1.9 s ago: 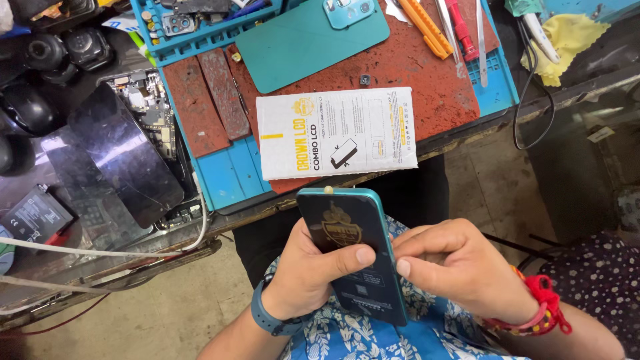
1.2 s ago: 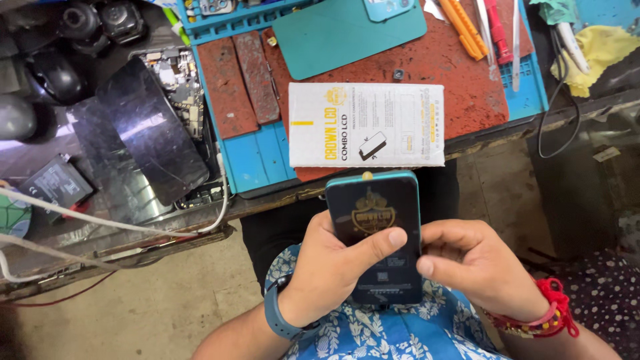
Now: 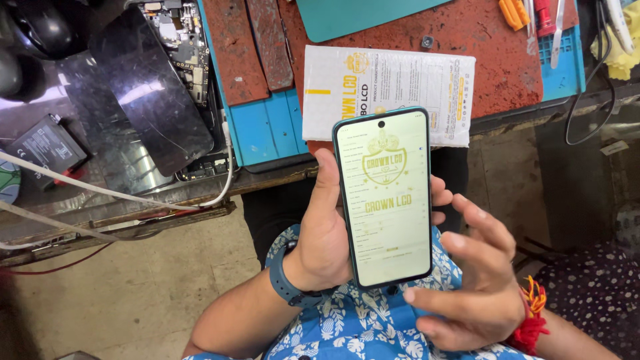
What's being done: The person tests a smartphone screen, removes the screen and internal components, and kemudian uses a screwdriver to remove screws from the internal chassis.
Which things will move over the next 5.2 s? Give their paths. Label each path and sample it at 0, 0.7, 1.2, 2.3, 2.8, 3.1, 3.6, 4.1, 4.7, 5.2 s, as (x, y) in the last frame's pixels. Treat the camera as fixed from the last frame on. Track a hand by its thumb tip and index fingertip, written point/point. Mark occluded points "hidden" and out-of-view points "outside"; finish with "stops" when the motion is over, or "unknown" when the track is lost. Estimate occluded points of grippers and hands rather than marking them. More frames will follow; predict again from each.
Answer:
teal smartphone: (386, 199) (391, 202) (395, 207) (392, 202) (388, 199) (382, 197) (384, 207) (397, 216) (452, 262) (466, 243)
left hand: (313, 154)/(417, 154) (319, 154)/(425, 158) (326, 156)/(435, 167) (320, 156)/(425, 165) (314, 155)/(419, 160) (309, 155)/(413, 158) (313, 164)/(418, 168) (324, 178)/(433, 183) (458, 296)/(462, 259) (418, 282)/(427, 271)
right hand: (416, 326)/(410, 299) (429, 335)/(414, 282) (433, 339)/(415, 281) (448, 347)/(418, 268) (451, 325)/(431, 253) outside/(398, 291) (470, 347)/(430, 260) (484, 286)/(482, 210) (484, 261)/(472, 229) (536, 227)/(534, 200)

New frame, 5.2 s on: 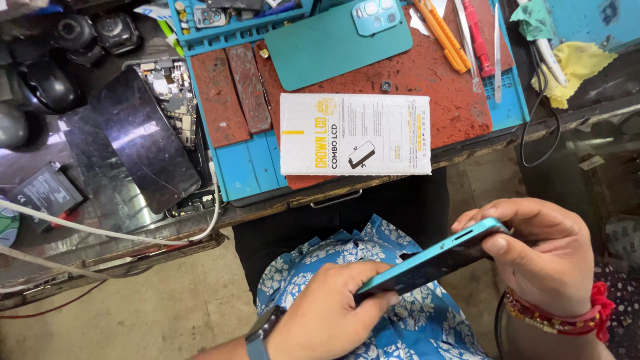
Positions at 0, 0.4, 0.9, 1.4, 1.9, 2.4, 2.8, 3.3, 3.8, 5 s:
teal smartphone: (432, 260) (417, 199) (410, 173) (407, 223) (407, 261) (408, 258) (406, 254) (409, 256) (407, 254) (382, 230)
left hand: (391, 300)/(399, 289) (329, 228)/(361, 192) (378, 202)/(355, 165) (420, 244)/(411, 203) (414, 278)/(417, 248) (406, 276)/(411, 250) (400, 269)/(404, 245) (396, 267)/(404, 244) (396, 266)/(401, 243) (351, 210)/(353, 195)
right hand: (492, 242)/(488, 217) (490, 205)/(500, 189) (496, 167)/(505, 147) (454, 238)/(444, 196) (431, 265)/(424, 244) (429, 262)/(425, 245) (427, 256)/(424, 243) (425, 259)/(430, 245) (425, 252)/(427, 242) (410, 237)/(395, 214)

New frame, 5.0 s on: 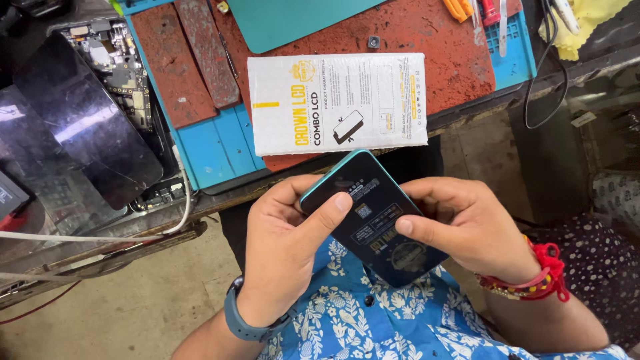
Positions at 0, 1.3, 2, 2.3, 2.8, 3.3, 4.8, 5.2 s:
teal smartphone: (375, 219) (392, 232) (393, 232) (394, 231) (403, 238) (356, 96) (366, 109) (366, 109)
teal phone back cover: (305, 16) (305, 16) (305, 16) (305, 16) (305, 16) (305, 16) (305, 16) outside
left hand: (340, 201)/(342, 183) (347, 232)/(346, 198) (348, 238)/(340, 202) (346, 238)/(340, 201) (359, 261)/(372, 228) (311, 129)/(326, 112) (343, 177)/(324, 121) (342, 180)/(325, 122)
right hand: (405, 224)/(388, 199) (409, 279)/(409, 183) (409, 277)/(413, 185) (411, 274)/(415, 186) (434, 258)/(427, 218) (388, 129)/(366, 110) (430, 8)/outside (375, 12)/outside

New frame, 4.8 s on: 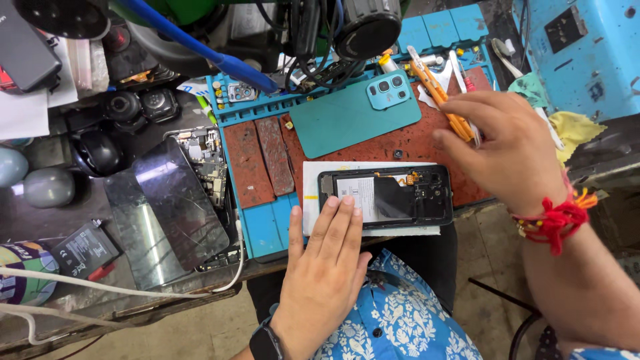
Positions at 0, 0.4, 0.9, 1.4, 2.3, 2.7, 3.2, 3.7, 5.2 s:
teal phone back cover: (355, 115) (356, 116) (364, 120) (391, 146) (588, 51) outside hidden hidden hidden
left hand: (369, 258)/(356, 212) (368, 260)/(357, 214) (368, 261)/(357, 215) (367, 261)/(356, 215) (367, 262)/(358, 218) (369, 262)/(360, 218) (373, 261)/(361, 217) (373, 255)/(366, 221) (363, 239)/(362, 210)
right hand: (438, 135)/(448, 109) (395, 131)/(371, 81) (409, 117)/(395, 82) (452, 141)/(445, 142) (582, 153)/(606, 140) (618, 192)/(624, 188) (562, 225)/(552, 227) (472, 251)/(466, 254) (505, 156)/(514, 151)

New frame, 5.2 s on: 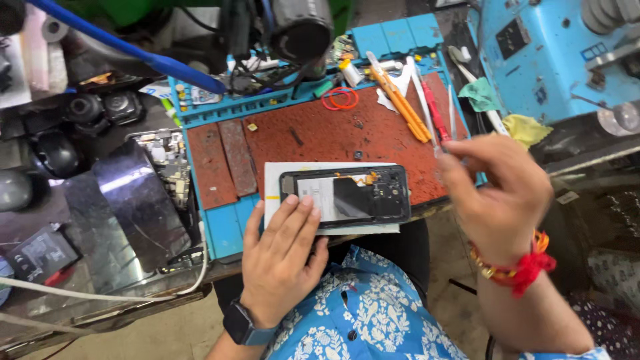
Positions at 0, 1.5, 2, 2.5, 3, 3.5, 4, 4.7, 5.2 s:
red precision screwdriver: (436, 113) (436, 113) (436, 113) (436, 113) (436, 113) (436, 113) (436, 113) (432, 111) (457, 98)
small black square camera part: (358, 155) (390, 183) (387, 187) (390, 188) (391, 188) (389, 187) stops
right hand: (443, 154)/(449, 149) (401, 188)/(396, 182) (397, 195)/(396, 182) (397, 196)/(399, 186) (402, 194)/(402, 186) (399, 195)/(397, 184) (430, 168)/(418, 155) (441, 128)/(438, 102) (464, 109)/(467, 106)

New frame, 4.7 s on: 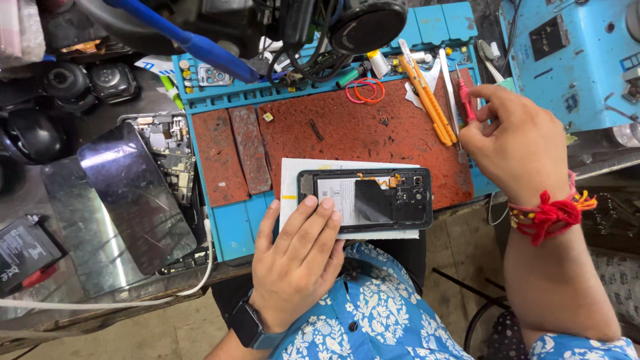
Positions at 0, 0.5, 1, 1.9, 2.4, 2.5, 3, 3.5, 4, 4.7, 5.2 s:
red precision screwdriver: (467, 103) (499, 91) (494, 134) (461, 73) (427, 88) (425, 89) (428, 89) (406, 176) (396, 201) (393, 209) (392, 210)
left hand: (337, 241)/(337, 213) (337, 239)/(336, 212) (334, 241)/(333, 214) (336, 243)/(335, 214) (337, 241)/(334, 214) (337, 241)/(334, 214) (338, 249)/(335, 220) (328, 229)/(315, 210) (327, 235)/(326, 228) stops
right hand: (475, 122)/(473, 94) (504, 104)/(508, 100) (509, 142)/(513, 102) (459, 65)/(470, 51) (427, 89)/(439, 79) (427, 88)/(437, 78) (428, 87)/(440, 75) (422, 174)/(420, 153) (408, 201)/(412, 181) (404, 210)/(409, 187) (403, 211)/(408, 184)

